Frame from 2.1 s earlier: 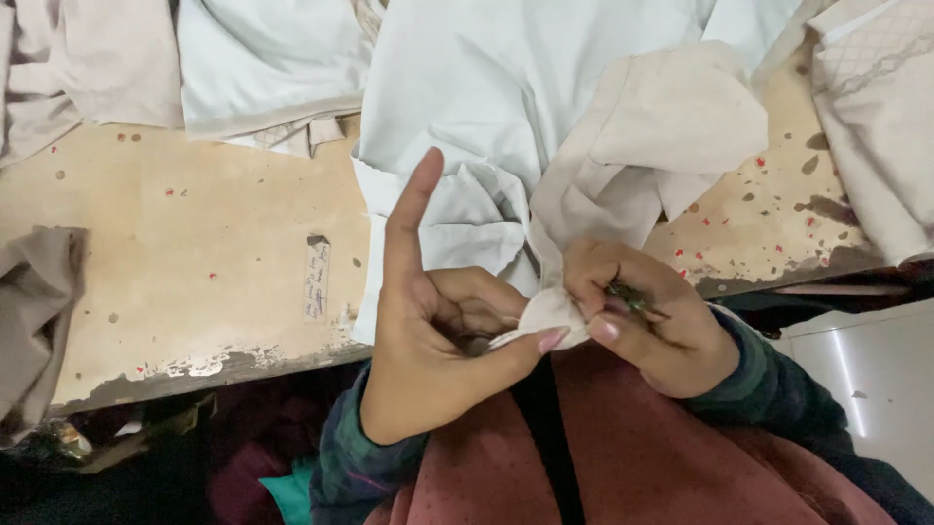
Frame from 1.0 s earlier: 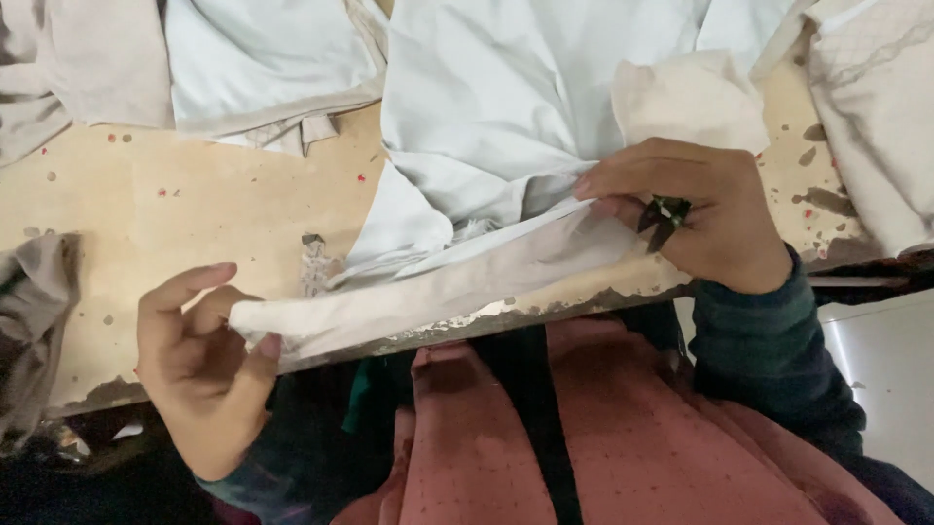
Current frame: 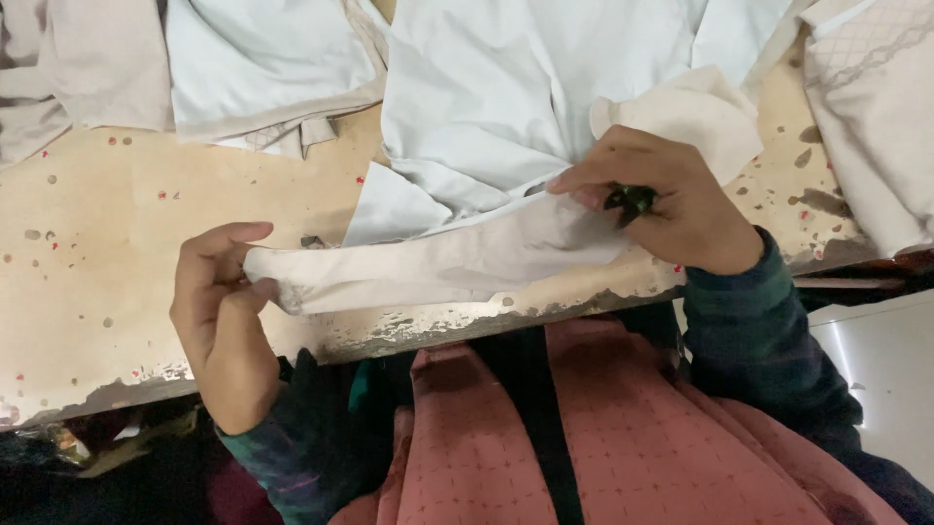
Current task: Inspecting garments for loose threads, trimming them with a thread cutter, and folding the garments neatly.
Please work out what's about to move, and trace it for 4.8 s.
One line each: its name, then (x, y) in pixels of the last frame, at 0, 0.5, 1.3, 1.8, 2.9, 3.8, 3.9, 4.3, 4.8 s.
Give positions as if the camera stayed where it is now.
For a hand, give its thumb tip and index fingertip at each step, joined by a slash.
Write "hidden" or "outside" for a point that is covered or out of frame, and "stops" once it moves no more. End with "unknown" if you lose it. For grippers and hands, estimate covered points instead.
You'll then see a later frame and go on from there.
green thread cutter: (629, 200) (630, 213) (570, 279) (536, 316) (534, 316) (541, 319) (547, 314) (571, 294) (568, 296)
left hand: (264, 291)/(266, 238) (509, 268)/(486, 268) (528, 235)/(527, 277) (533, 240)/(531, 281) (533, 240)/(537, 274) (542, 241)/(551, 267) (546, 243)/(549, 272) (540, 251)/(546, 280) (545, 256)/(551, 277)
right hand: (636, 209)/(560, 187) (564, 200)/(550, 187) (556, 316)/(540, 325) (537, 328)/(514, 317) (535, 327)/(526, 331) (541, 327)/(531, 322) (550, 314)/(547, 327) (566, 299)/(546, 295) (567, 305)/(549, 293)

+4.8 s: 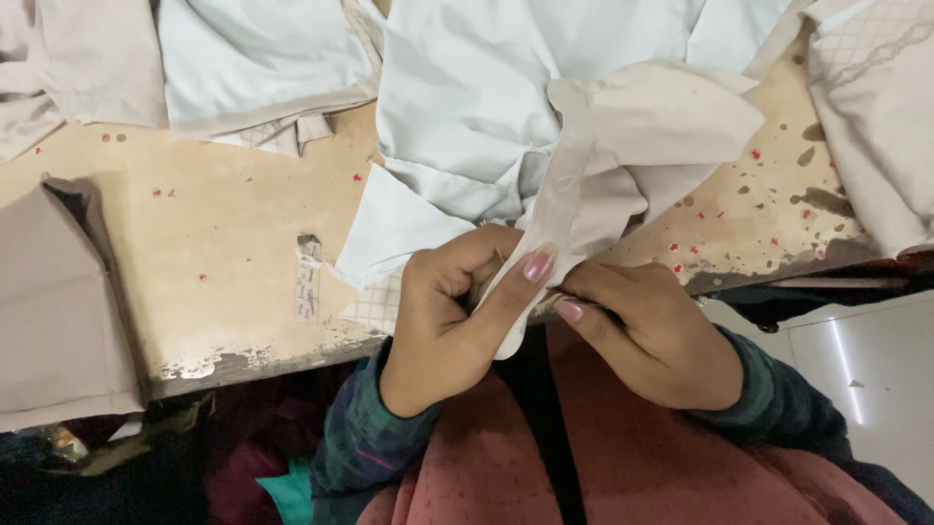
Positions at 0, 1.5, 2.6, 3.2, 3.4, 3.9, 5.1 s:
green thread cutter: (566, 296) (568, 298) (571, 292) (561, 304) (560, 304) (559, 303) (633, 305)
left hand: (542, 257)/(548, 278) (543, 261)/(548, 278) (547, 260)/(555, 281) (542, 259)/(555, 279) (544, 259)/(552, 279) (541, 259)/(550, 283) (538, 240)/(557, 258)
right hand: (565, 306)/(547, 293) (568, 305)/(553, 298) (568, 302)/(555, 301) (564, 313)/(540, 302) (565, 312)/(544, 307) (562, 312)/(542, 304) (548, 299)/(574, 269)

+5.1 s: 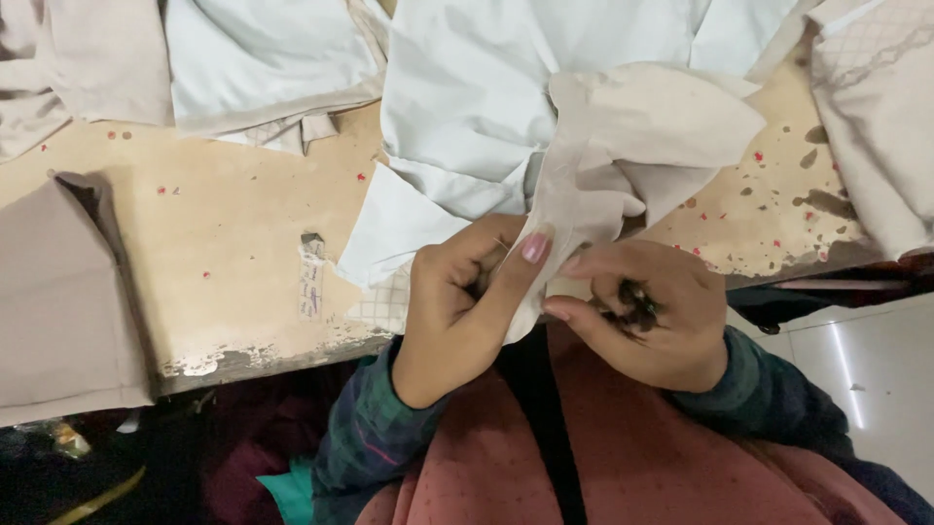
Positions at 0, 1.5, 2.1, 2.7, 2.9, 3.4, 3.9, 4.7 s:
beige jacket with white lining: (533, 153) (518, 149) (505, 151) (519, 148) (515, 145) (502, 143) (510, 152) (469, 262)
green thread cutter: (635, 305) (748, 123) (671, 193) (616, 323) (630, 304) (785, 136) (786, 231) (786, 231)
left hand: (540, 240)/(559, 257) (369, 313)/(365, 310) (491, 230)/(438, 233) (523, 241)/(520, 250) (515, 242)/(512, 254) (498, 238)/(496, 249) (407, 302)/(381, 320) (21, 208)/(41, 213)
right hand: (550, 298)/(576, 269) (758, 150)/(763, 99) (627, 184)/(629, 160) (566, 266)/(551, 268) (581, 280)/(576, 259) (790, 168)/(804, 112) (674, 192)/(654, 144) outside

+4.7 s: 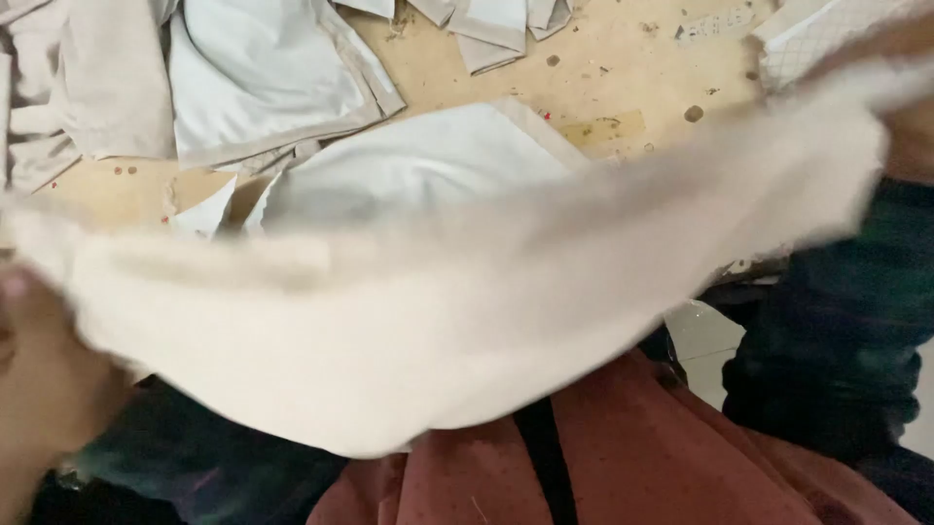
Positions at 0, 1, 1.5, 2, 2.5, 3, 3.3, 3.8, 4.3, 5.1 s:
beige jacket with white lining: (460, 277) (507, 190) (463, 174) (426, 160) (442, 177) (432, 169) (448, 171) (448, 172) (442, 176) (453, 197)
green thread cutter: (757, 235) (757, 235) (757, 235) (757, 235) (761, 220) (782, 162) stops
left hand: (43, 246)/(60, 251) (226, 183)/(229, 234) unknown
right hand: (825, 24)/(832, 0) (818, 128)/(814, 110) unknown

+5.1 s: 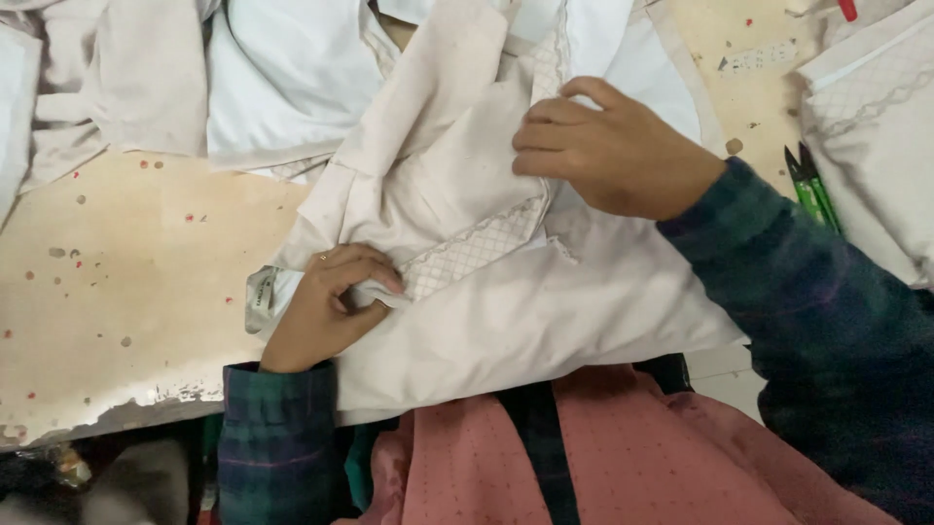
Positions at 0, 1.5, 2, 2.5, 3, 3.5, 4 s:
left hand: (384, 306)/(401, 297) (372, 259)/(353, 201) (315, 298)/(288, 288) (300, 302)/(294, 303) (297, 282)/(293, 299) (306, 280)/(297, 304) (308, 280)/(297, 299)
right hand: (572, 134)/(540, 160) (604, 202)/(605, 123) (405, 290)/(390, 270) (328, 289)/(324, 285) (366, 286)/(336, 276) (708, 208)/(663, 186) (802, 189)/(781, 172)

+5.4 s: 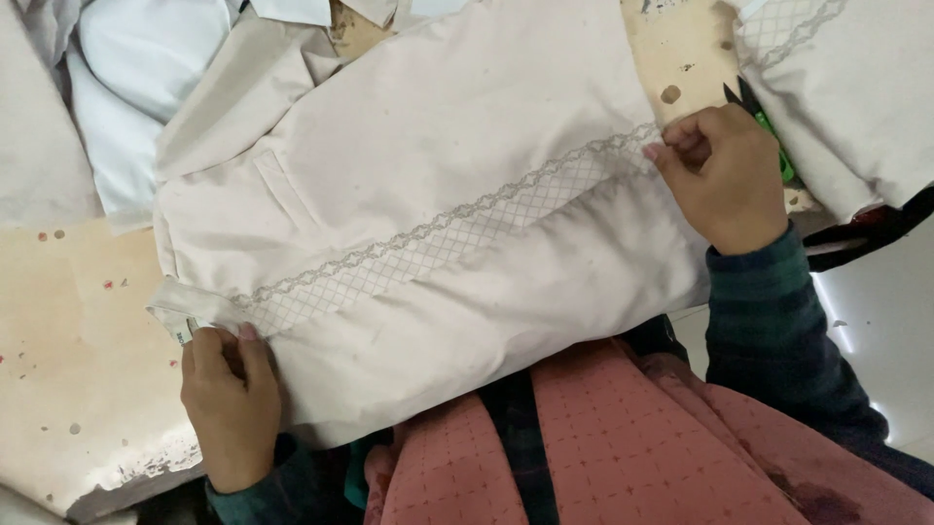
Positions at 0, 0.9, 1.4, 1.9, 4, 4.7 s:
beige jacket with white lining: (438, 226) (431, 230) (432, 228) (438, 246) (223, 62) (376, 179)
left hand: (246, 332)/(238, 356) (237, 332)/(236, 353) (239, 332)/(232, 350) (251, 359)/(246, 380) outside (417, 296)/(366, 234)
right hand: (650, 147)/(670, 146) (683, 144)/(697, 155) (666, 144)/(681, 142) (687, 176)/(657, 168) unknown

